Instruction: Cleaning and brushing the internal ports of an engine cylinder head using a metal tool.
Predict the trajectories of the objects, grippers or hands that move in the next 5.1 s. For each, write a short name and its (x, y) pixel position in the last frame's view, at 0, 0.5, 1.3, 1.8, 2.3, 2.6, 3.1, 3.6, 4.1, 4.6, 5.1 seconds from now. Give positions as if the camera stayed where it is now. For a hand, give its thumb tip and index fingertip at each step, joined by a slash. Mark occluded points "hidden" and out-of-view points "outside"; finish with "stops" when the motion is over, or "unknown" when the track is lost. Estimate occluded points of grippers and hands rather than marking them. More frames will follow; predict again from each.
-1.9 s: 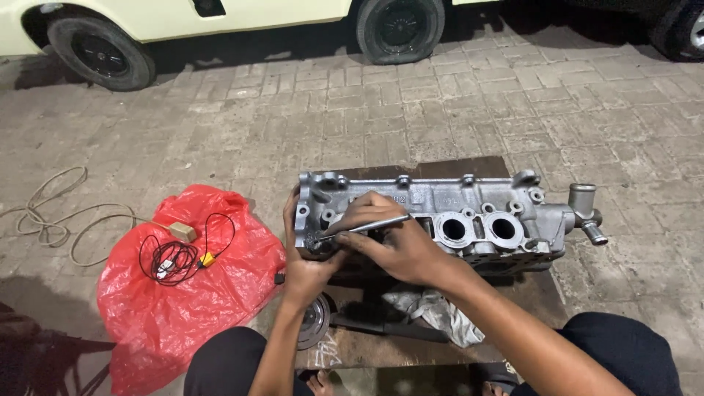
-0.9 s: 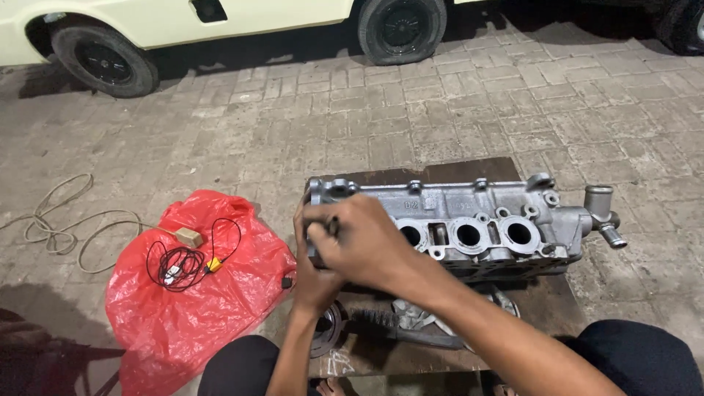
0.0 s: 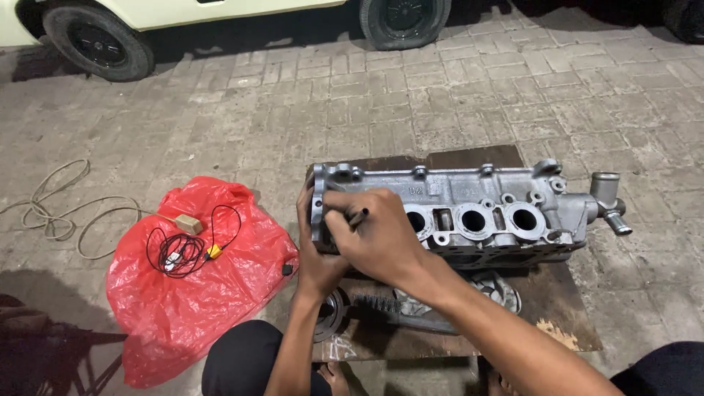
small metal-handled wire brush: (354, 221) (353, 221) (358, 224) (358, 236) (356, 229) (344, 236) (415, 211) (369, 213) (368, 224) (391, 219) (380, 206)
left hand: (363, 245)/(318, 185) (365, 247)/(318, 184) (365, 245)/(316, 185) (363, 241)/(317, 186) (362, 244)/(317, 186) (359, 246)/(309, 188) (371, 271)/(313, 186) (284, 240)/(310, 185) (284, 237)/(312, 186) (281, 227)/(307, 186) (287, 222)/(316, 181)
right hand: (337, 215)/(308, 217) (333, 216)/(312, 229) (341, 216)/(312, 210) (341, 228)/(312, 222) (344, 221)/(312, 216) (335, 227)/(310, 222) (403, 190)/(384, 191) (355, 195)/(353, 218) (359, 205)/(355, 227) (411, 179)/(371, 189) (351, 205)/(347, 209)

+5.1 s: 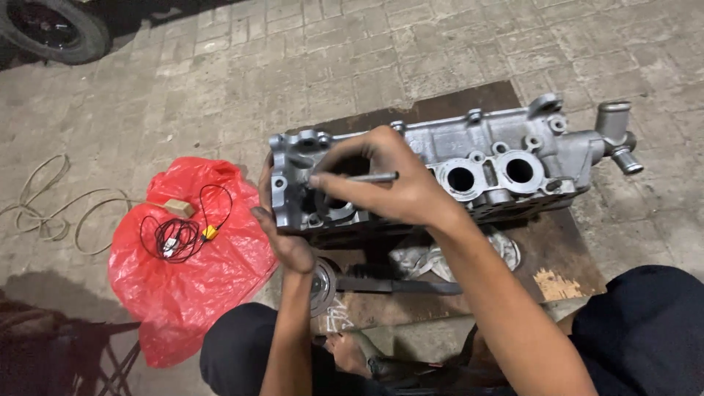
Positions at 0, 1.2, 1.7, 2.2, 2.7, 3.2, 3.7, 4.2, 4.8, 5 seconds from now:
small metal-handled wire brush: (350, 179) (329, 194) (344, 183) (342, 198) (340, 193) (344, 203) (339, 185) (360, 182) (417, 145) (389, 131)
left hand: (252, 207)/(282, 155) (251, 207)/(277, 160) (252, 209)/(284, 158) (249, 208)/(273, 157) (251, 208)/(279, 158) (253, 207)/(281, 156) (254, 207)/(284, 158) (253, 209)/(281, 158) (249, 208)/(270, 157) (251, 209)/(276, 170)
right hand: (315, 183)/(312, 187) (310, 184)/(305, 209) (324, 168)/(320, 198) (317, 188)/(308, 210) (322, 170)/(323, 202) (312, 182)/(325, 216) (324, 166)/(326, 196) (348, 156)/(328, 177) (401, 99)/(366, 149) (367, 132)/(362, 111)

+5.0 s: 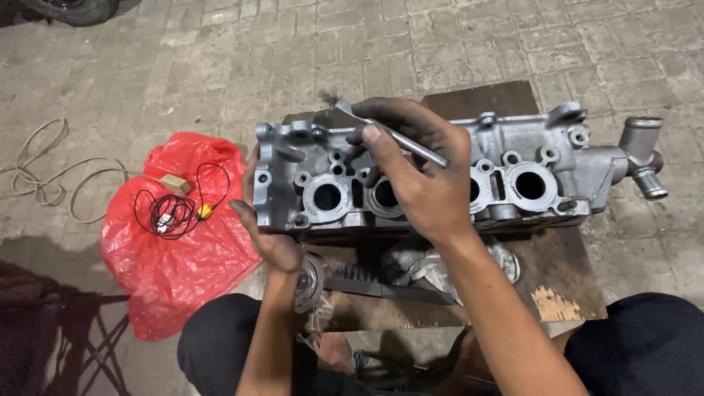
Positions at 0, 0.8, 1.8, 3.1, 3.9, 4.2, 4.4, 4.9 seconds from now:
small metal-handled wire brush: (387, 132) (321, 194) (331, 197) (301, 221) (317, 218) (317, 217) (313, 220) (319, 220)
left hand: (233, 203)/(265, 161) (231, 204)/(263, 156) (233, 201)/(274, 149) (228, 198)/(256, 148) (228, 204)/(267, 149) (228, 202)/(269, 157) (232, 201)/(275, 155) (230, 201)/(274, 152)
right hand: (362, 132)/(359, 107) (300, 203)/(292, 208) (312, 187)/(300, 214) (281, 220)/(285, 224) (292, 217)/(287, 227) (299, 216)/(290, 227) stops

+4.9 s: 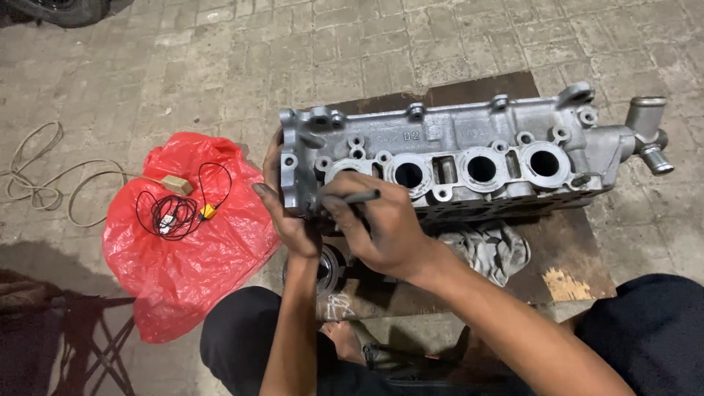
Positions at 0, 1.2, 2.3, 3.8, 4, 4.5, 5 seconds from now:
small metal-handled wire brush: (345, 200) (339, 178) (340, 174) (324, 165) (341, 153) (448, 158) (442, 175)
right hand: (324, 198)/(321, 211) (320, 177)/(316, 194) (319, 176)/(313, 192) (314, 167)/(312, 185) (322, 154)/(314, 175) (449, 129)/(411, 144) (432, 168)/(418, 167)

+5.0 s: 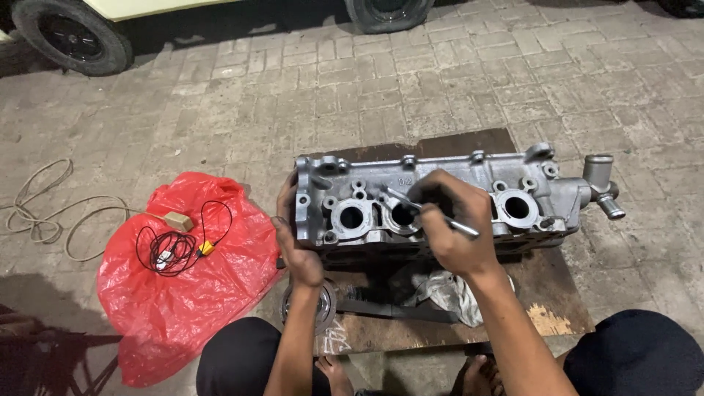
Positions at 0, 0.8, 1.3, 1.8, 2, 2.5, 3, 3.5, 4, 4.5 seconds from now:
small metal-handled wire brush: (429, 212) (376, 181) (375, 222) (369, 214) (352, 201) (342, 216) (341, 217) (354, 208) (341, 211) (348, 218)
left hand: (270, 219)/(304, 184) (267, 220)/(303, 182) (255, 219)/(302, 184) (256, 220)/(305, 185) (256, 222)/(305, 187) (257, 224)/(305, 187) (256, 224)/(304, 187) (263, 219)/(307, 191) stops
right hand: (421, 206)/(409, 206) (383, 150)/(356, 160) (354, 227)/(335, 228) (349, 181)/(329, 206) (327, 217)/(328, 221) (321, 222)/(328, 235) (319, 225)/(321, 228) (329, 209)/(331, 225) (324, 218)/(321, 218) (320, 221)/(317, 232)

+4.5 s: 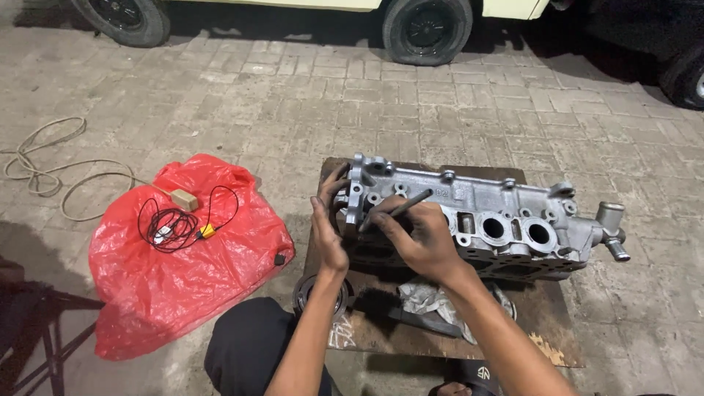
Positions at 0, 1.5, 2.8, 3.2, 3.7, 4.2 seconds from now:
small metal-handled wire brush: (396, 211) (395, 196) (386, 209) (388, 213) (388, 214) (385, 204)

